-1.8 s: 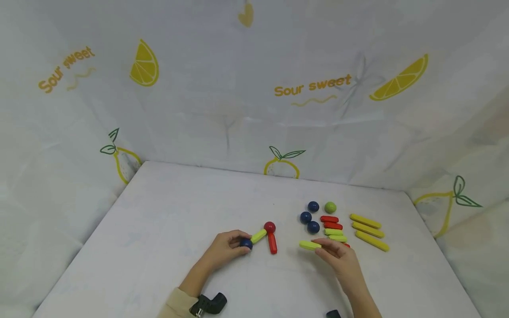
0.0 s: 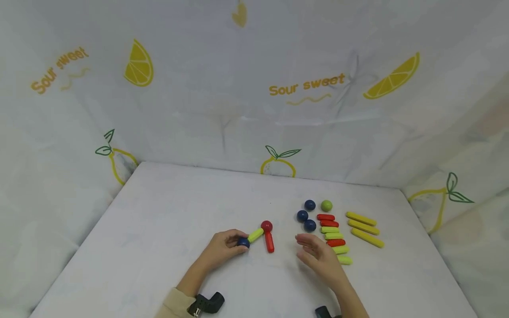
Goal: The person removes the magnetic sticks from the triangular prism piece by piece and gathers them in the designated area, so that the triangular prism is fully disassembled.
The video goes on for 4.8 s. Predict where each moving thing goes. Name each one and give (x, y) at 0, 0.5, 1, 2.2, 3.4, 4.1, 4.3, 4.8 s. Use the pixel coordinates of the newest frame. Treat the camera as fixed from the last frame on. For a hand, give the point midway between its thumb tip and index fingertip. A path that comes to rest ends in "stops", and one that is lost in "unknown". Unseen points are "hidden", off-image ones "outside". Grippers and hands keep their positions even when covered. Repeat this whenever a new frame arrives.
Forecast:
short red magnetic stick: (269, 242) (269, 240) (271, 237) (297, 244) (346, 265) stops
red magnetic ball: (266, 227) (266, 227) (266, 227) (266, 227) (266, 227) (270, 235) (271, 237) (272, 244)
short lime-green magnetic stick: (255, 235) (255, 235) (255, 235) (255, 235) (255, 235) (256, 240) (256, 242) (257, 246)
right hand: (302, 245) (275, 242) (278, 239) (309, 241) (359, 266) (363, 255) (332, 248) (277, 243)

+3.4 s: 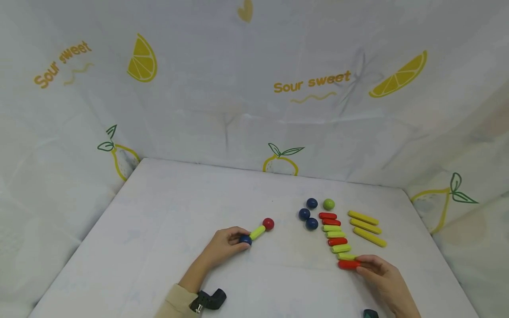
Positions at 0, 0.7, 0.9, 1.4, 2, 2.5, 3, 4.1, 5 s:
red magnetic ball: (268, 224) (272, 233) (273, 235) (275, 242) (274, 241) (274, 242) (275, 242) (274, 242) (300, 228)
short lime-green magnetic stick: (258, 232) (259, 238) (259, 240) (260, 244) stops
right hand: (361, 265) (366, 254) (335, 247) (279, 241) (278, 242) (279, 242) (278, 243) (278, 243) (304, 228)

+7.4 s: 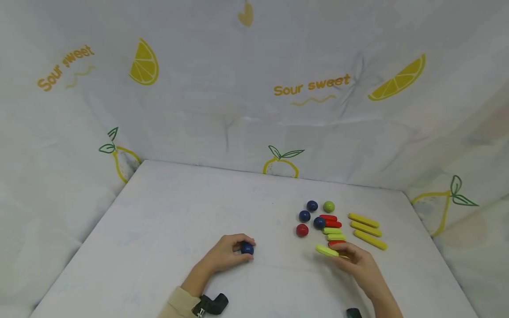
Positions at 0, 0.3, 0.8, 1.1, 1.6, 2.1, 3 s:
short lime-green magnetic stick: (327, 252) (354, 275) (354, 275) (357, 278) stops
dark blue magnetic ball: (247, 250) (247, 250) (248, 249) (259, 251) (261, 247) (258, 242) (320, 236)
left hand: (260, 253) (260, 253) (260, 252) (270, 255) (268, 250) (258, 244) (258, 243)
right hand: (335, 252) (362, 276) (364, 275) (373, 268) (336, 254) (268, 240) (321, 235)

